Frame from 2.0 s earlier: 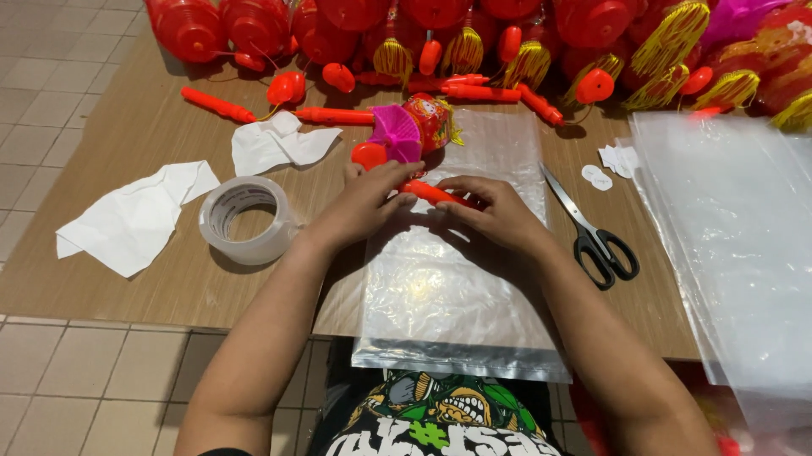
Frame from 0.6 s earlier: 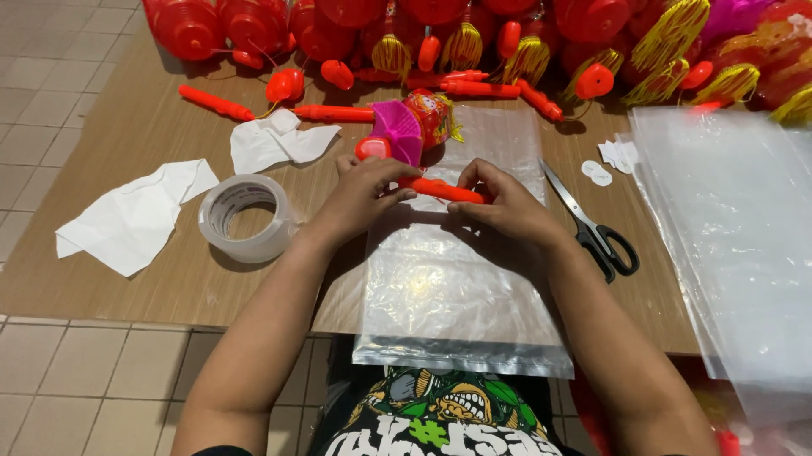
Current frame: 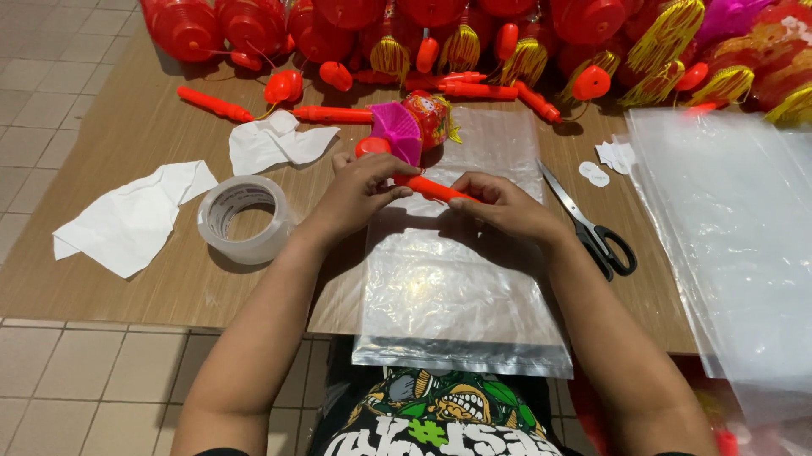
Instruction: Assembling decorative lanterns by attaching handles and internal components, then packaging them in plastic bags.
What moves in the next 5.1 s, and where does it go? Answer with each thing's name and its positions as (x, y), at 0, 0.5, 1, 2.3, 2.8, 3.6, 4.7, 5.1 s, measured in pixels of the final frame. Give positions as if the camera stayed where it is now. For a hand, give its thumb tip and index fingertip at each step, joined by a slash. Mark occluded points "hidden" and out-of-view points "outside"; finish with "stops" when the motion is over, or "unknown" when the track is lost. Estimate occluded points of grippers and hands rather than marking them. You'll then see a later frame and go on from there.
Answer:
red plastic handle tube: (439, 190) (439, 185) (439, 182) (441, 190) (440, 194) (451, 188) (477, 151) (480, 150)
left hand: (417, 194)/(418, 175) (414, 189)/(418, 165) (415, 185)/(417, 163) (415, 173)/(400, 188) (412, 175)/(407, 177) (418, 176)/(409, 157) stops
right hand: (452, 201)/(448, 199) (460, 184)/(457, 197) (462, 178)/(459, 198) (440, 205)/(439, 192) (446, 200)/(441, 202) (450, 189)/(429, 180) (481, 153)/(465, 145) (483, 150)/(466, 150)

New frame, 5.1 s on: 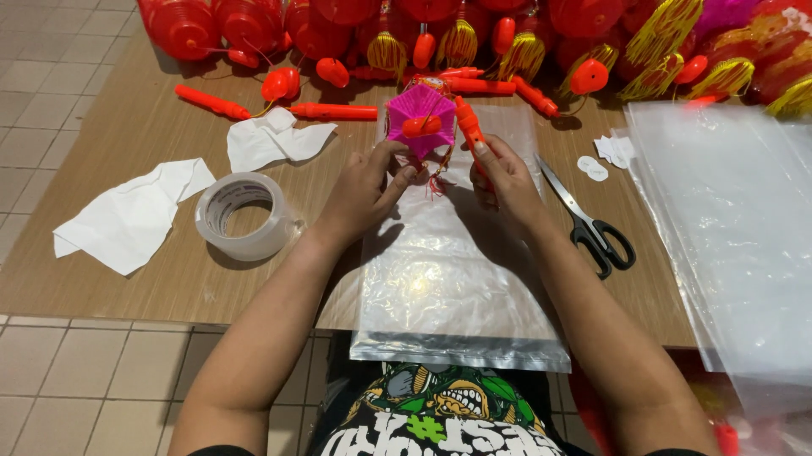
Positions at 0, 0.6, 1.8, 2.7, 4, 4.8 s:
red lantern with pink roof: (420, 122) (423, 121) (430, 117) (437, 124) (423, 129) (420, 129)
red plastic handle tube: (476, 144) (479, 142) (491, 138) (498, 139) (440, 195) (437, 188)
left hand: (413, 170)/(407, 152) (413, 170)/(407, 153) (408, 169)/(401, 150) (408, 169)/(401, 148) (431, 198)/(422, 187) (419, 183)/(404, 178)
right hand: (479, 144)/(462, 146) (481, 142)/(467, 146) (496, 133)/(476, 138) (504, 127)/(486, 154) (446, 175)/(460, 212) (441, 205)/(434, 185)

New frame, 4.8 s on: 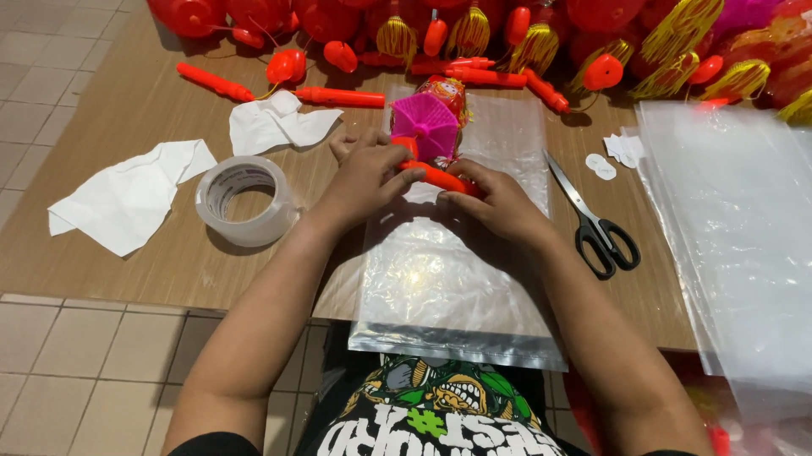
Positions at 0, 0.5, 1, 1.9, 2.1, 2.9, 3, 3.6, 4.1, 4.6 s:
red plastic handle tube: (444, 180) (443, 179) (438, 171) (438, 176) (436, 175) (432, 175) (431, 174) (487, 153) (474, 157) (488, 145)
left hand: (425, 174)/(410, 169) (419, 158)/(400, 188) (416, 149)/(398, 182) (417, 151)/(396, 182) (417, 147)/(394, 180) (415, 147)/(394, 180) (412, 147)/(392, 179) (434, 199)/(418, 189) (439, 177)/(438, 159) (420, 162)/(423, 152)
right hand: (447, 198)/(441, 177) (442, 192)/(442, 172) (440, 186)/(439, 166) (438, 191)/(439, 168) (432, 190)/(435, 164) (428, 192)/(431, 170) (430, 191)/(430, 170) (478, 163)/(481, 147) (470, 164)/(465, 151) (477, 158)/(477, 140)

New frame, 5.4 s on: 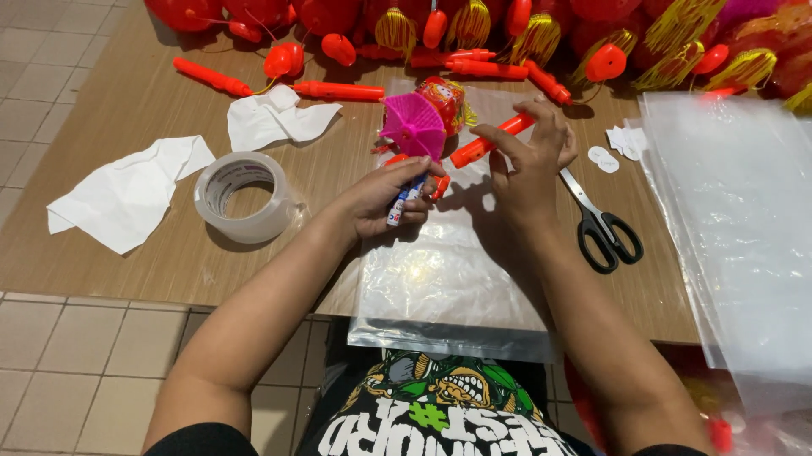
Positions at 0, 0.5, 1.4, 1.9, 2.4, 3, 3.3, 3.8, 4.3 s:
red plastic handle tube: (492, 139) (470, 167) (484, 156) stops
blue and white AA battery: (397, 209) (385, 196) (448, 156) (587, 120) (578, 127) (575, 133) stops
blue and white AA battery: (416, 187) (397, 162) (418, 176) (427, 178) (444, 179) (443, 174) (445, 170) (601, 89) (587, 135)
left hand: (429, 155)/(440, 169) (407, 131)/(419, 151) (417, 146)/(427, 160) (437, 176)/(447, 163) (449, 189)/(456, 170) (450, 182)/(444, 152) (444, 185)/(438, 133) (448, 193)/(451, 184) (434, 203)/(436, 181)
right hand: (493, 151)/(478, 133) (468, 179)/(471, 149) (465, 152)/(461, 144) (578, 122)/(587, 110) (562, 138)/(577, 116) (491, 145)/(494, 133) (455, 189)/(451, 166) (590, 98)/(597, 96) (579, 143)/(590, 131)

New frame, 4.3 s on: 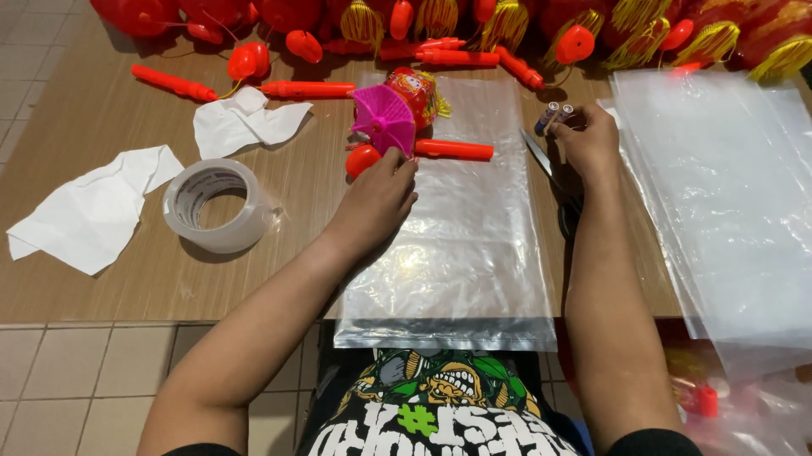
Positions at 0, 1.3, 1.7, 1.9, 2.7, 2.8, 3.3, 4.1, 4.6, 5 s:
left hand: (413, 198)/(413, 176) (402, 172)/(407, 155) (404, 168)/(407, 151) (404, 168)/(407, 151) (405, 166)/(406, 147) stops
right hand: (555, 128)/(564, 114) (458, 172)/(450, 146) (456, 173)/(448, 146) (455, 173)/(447, 146) (462, 173)/(465, 149) (462, 167)/(463, 147) (460, 169)/(463, 143) (459, 167)/(465, 146) (466, 141)/(460, 150) (461, 156)/(460, 158)

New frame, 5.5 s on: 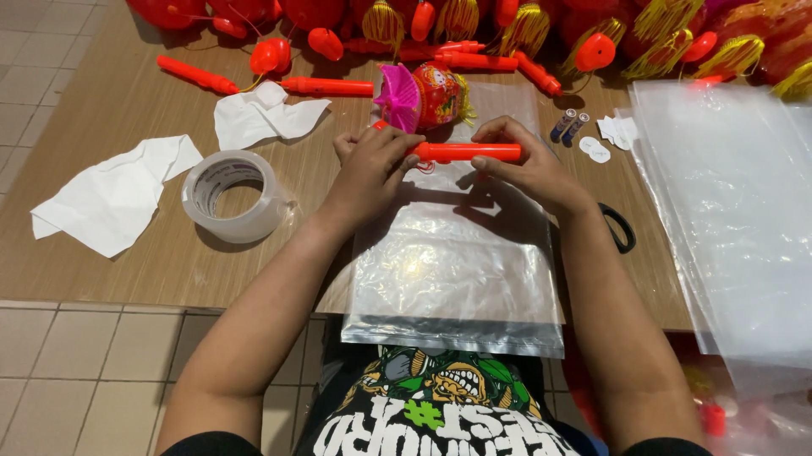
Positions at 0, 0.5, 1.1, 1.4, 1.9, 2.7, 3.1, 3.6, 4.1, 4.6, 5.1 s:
red lantern with pink roof: (419, 96) (419, 96) (419, 96) (419, 96) (419, 96) (419, 96) (434, 133) (429, 138) (422, 143) (431, 144) (438, 152)
red plastic handle tube: (471, 152) (471, 156) (470, 157) (471, 153) (469, 162) (481, 148) (527, 102) (527, 89) (517, 92) (491, 105) (470, 134)
small crumpled white tissue: (265, 115) (265, 115) (265, 115) (265, 115) (265, 115) (265, 115) (265, 115) (307, 126) (348, 139) (416, 134) (411, 143)
left hand: (420, 160)/(423, 142) (423, 163)/(425, 143) (424, 164)/(426, 144) (422, 161)/(424, 143) (426, 172)/(427, 150) (424, 160)/(429, 131) (364, 134)/(340, 109) (365, 138)/(345, 133) (342, 147)/(337, 136) (399, 141)/(402, 110) (439, 166)/(420, 133)
right hand: (468, 167)/(469, 147) (478, 142)/(475, 160) (476, 143)/(478, 169) (474, 162)/(475, 149) (477, 148)/(476, 177) (484, 141)/(482, 152) (560, 94)/(525, 90) (562, 87)/(530, 67) (554, 88)/(519, 110) (528, 105)/(497, 121) (509, 129)/(476, 143)

